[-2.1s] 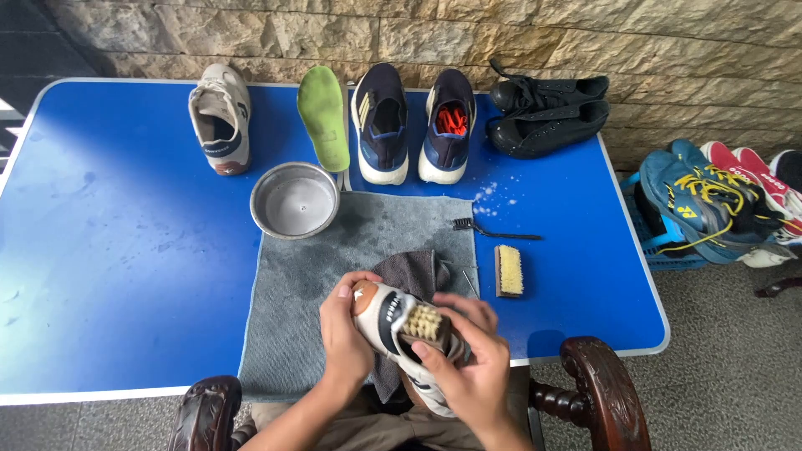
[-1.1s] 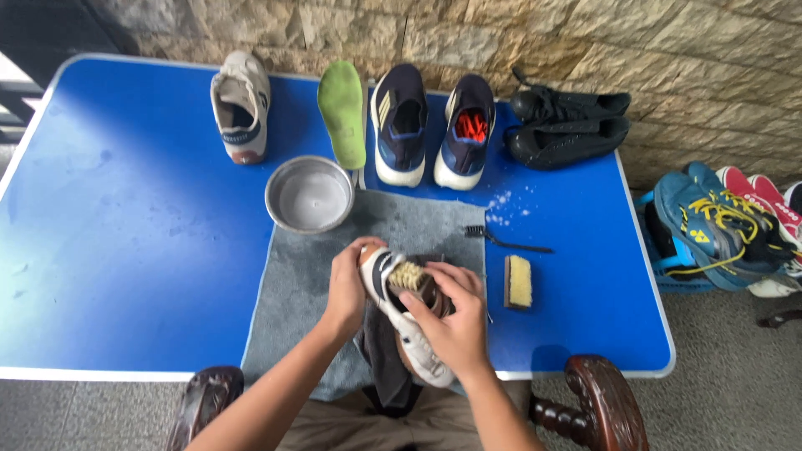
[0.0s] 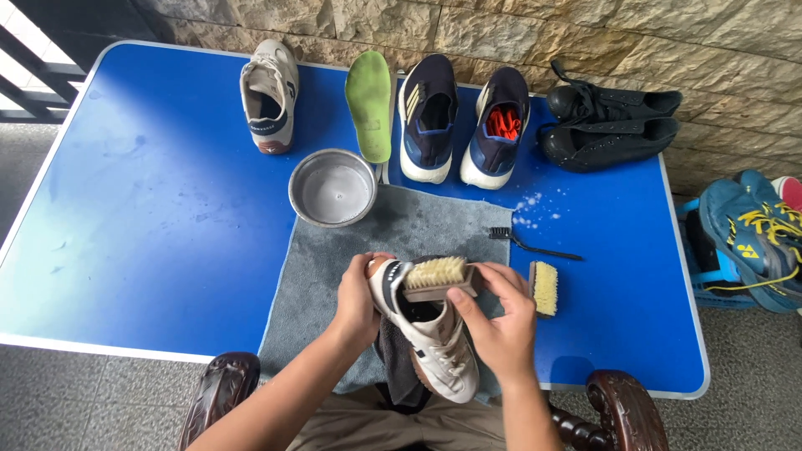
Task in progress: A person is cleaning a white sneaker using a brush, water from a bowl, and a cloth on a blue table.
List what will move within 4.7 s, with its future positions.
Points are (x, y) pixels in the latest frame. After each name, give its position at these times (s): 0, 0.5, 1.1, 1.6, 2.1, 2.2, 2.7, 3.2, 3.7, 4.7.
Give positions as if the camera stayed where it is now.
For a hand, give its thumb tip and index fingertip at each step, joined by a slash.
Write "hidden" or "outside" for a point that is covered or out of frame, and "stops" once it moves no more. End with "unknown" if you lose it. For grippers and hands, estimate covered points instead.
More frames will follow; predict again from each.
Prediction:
white sneaker with black star logo: (426, 332) (433, 326) (427, 325) (422, 331) (405, 376) (409, 378) (441, 396) (444, 408) (443, 399) (444, 394)
wooden scrub brush with tufted bristles: (439, 278) (445, 277) (431, 296) (431, 293) (422, 317) (435, 321) (484, 338) (482, 347) (489, 352) (479, 343)
left hand: (371, 256)/(389, 259) (373, 260)/(397, 266) (367, 258)/(391, 270) (370, 253)/(393, 260) (371, 256)/(394, 279) (384, 260)/(400, 287) (426, 287)/(438, 317) (427, 292)/(449, 316) (418, 298)/(433, 297) (422, 286)/(435, 282)
right hand: (454, 292)/(467, 264) (450, 291)/(468, 263) (437, 314)/(439, 282) (441, 317)/(450, 281) (425, 338)/(443, 308) (444, 341)/(466, 314) (493, 358)/(520, 334) (485, 368)/(516, 345) (494, 376)/(527, 352) (477, 368)/(502, 338)

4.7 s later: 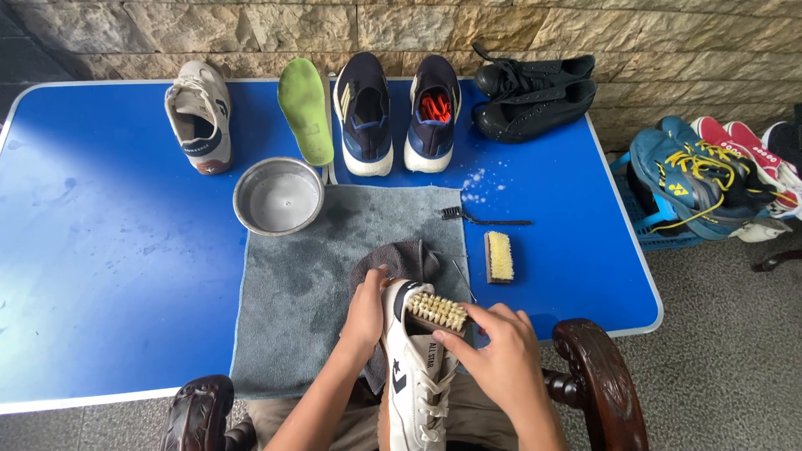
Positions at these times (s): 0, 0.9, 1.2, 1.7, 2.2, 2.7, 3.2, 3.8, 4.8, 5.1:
wooden scrub brush with tufted bristles: (437, 313) (440, 304) (438, 295) (436, 294) (442, 284) (428, 288) (425, 288) (433, 286) (413, 301) (417, 295)
left hand: (375, 270)/(391, 266) (385, 285)/(393, 278) (381, 278)/(391, 306) (384, 271)/(396, 290) (383, 270)/(394, 286) (377, 266)/(392, 281) (379, 283)/(379, 269) (372, 276)/(380, 267) (385, 287)/(379, 269) (388, 287)/(383, 269)
right hand: (438, 336)/(459, 305) (435, 311)/(450, 324) (435, 302)/(440, 288) (429, 291)/(437, 302) (441, 278)/(449, 290) (421, 288)/(429, 292) (411, 301)/(417, 301) (434, 295)/(436, 296) (414, 320)/(421, 287) (418, 313)/(426, 286)

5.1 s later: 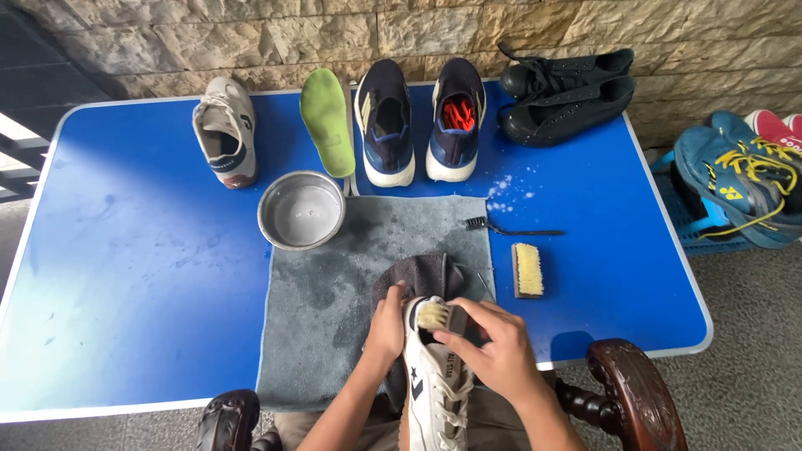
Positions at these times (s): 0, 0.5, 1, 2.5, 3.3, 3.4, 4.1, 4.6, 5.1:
white sneaker with black star logo: (434, 377) (437, 381) (433, 387) (436, 399) (435, 396) stops
left hand: (409, 301)/(403, 282) (406, 300)/(404, 280) (407, 302)/(402, 283) (411, 304)/(403, 282) (403, 300)/(402, 281) (403, 305)/(402, 282) (403, 303)/(402, 283) (394, 294)/(404, 279) (401, 301)/(402, 281)
right hand: (438, 336)/(446, 307) (458, 336)/(462, 309) (454, 342)/(457, 315) (438, 336)/(439, 314) (439, 334)/(441, 311) (460, 333)/(456, 309) (438, 329)/(444, 335) (459, 318)/(462, 313) (440, 318)/(447, 326)

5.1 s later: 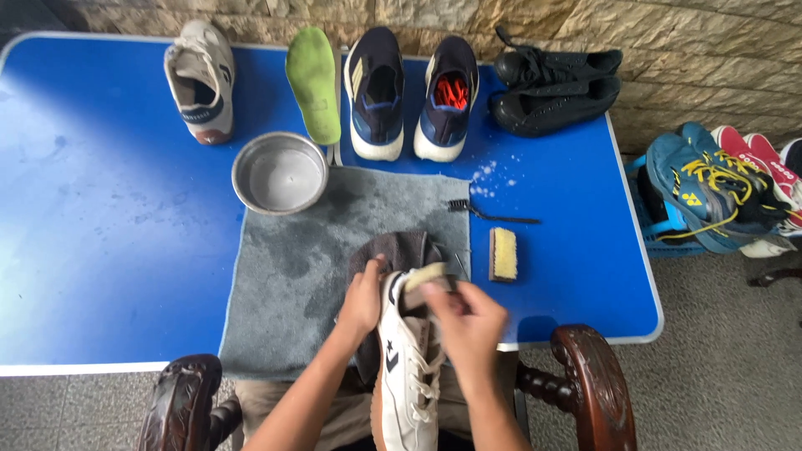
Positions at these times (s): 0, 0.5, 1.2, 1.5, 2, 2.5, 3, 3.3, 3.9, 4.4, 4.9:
right hand: (424, 288)/(429, 298) (423, 285)/(426, 291) (447, 280)/(452, 271) (422, 291)/(427, 295) (427, 288)/(431, 287) (432, 288)/(438, 282) (424, 283)/(429, 275) (414, 290)/(417, 287) (445, 282)/(448, 271) (440, 283)/(448, 297) (437, 285)/(457, 310)

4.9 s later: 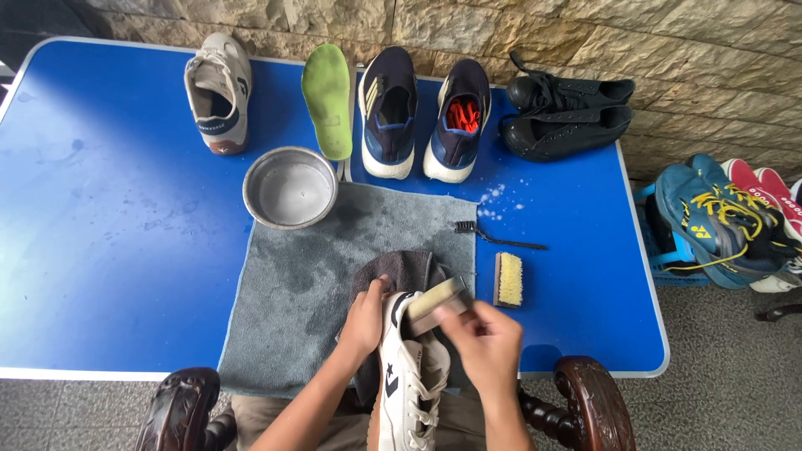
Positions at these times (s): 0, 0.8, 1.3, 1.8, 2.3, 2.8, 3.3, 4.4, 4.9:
white sneaker with black star logo: (407, 376) (407, 367) (408, 370) (406, 376) (406, 378) (407, 371) (408, 364) (344, 395) (343, 396)
wooden scrub brush with tufted bristles: (437, 304) (439, 302) (440, 302) (431, 312) (431, 309) (431, 311) (444, 314) (466, 322) (466, 322)
left hand: (383, 300)/(386, 277) (382, 297)/(384, 275) (386, 296)/(386, 273) (382, 291)/(388, 278) (384, 293)/(385, 279) (379, 285)/(388, 276) (382, 297)/(383, 272) (293, 292)/(338, 309) (289, 294)/(313, 291)
right hand: (441, 312)/(461, 338) (438, 309)/(447, 318) (441, 310)/(446, 316) (417, 331)/(427, 322) (419, 322)/(424, 317) (421, 324)/(438, 333) (436, 328)/(467, 356) (457, 341)/(487, 320) (393, 372)/(386, 362)

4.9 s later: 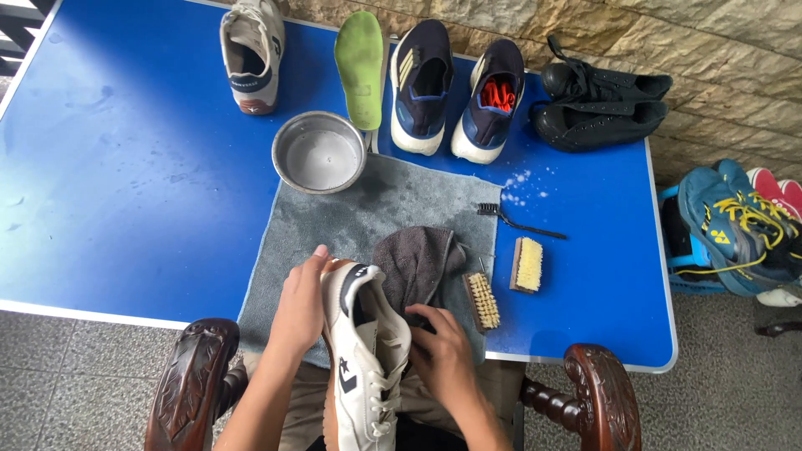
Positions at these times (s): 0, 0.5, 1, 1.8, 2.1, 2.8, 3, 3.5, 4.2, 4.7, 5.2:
white sneaker with black star logo: (362, 358) (377, 359) (390, 359) (400, 364) (408, 365) (388, 355) (385, 351) (401, 360) (415, 364) (432, 373) (438, 375)
dark gray wiping cloth: (416, 267) (439, 306) (434, 267) (449, 272) (488, 301) (505, 302) (491, 322) (457, 320) (456, 284) (445, 279) (451, 283)
left hand: (317, 254)/(336, 255) (350, 240)/(348, 290) (366, 248)/(370, 294) (387, 251)/(388, 298) (392, 252)/(397, 298) (354, 254)/(389, 267) (353, 254)/(358, 251) (383, 255)/(409, 268) (393, 265)/(403, 299) (417, 279)/(415, 313) (423, 284)/(456, 298)
right hand: (409, 343)/(402, 331) (438, 330)/(432, 311) (416, 277)/(415, 252) (449, 300)/(449, 279) (506, 295)/(514, 277) (589, 284)/(548, 255) (538, 313)/(494, 290) (449, 329)/(441, 301) (454, 277)/(484, 277) (479, 323)/(497, 309) (487, 336)/(501, 345)

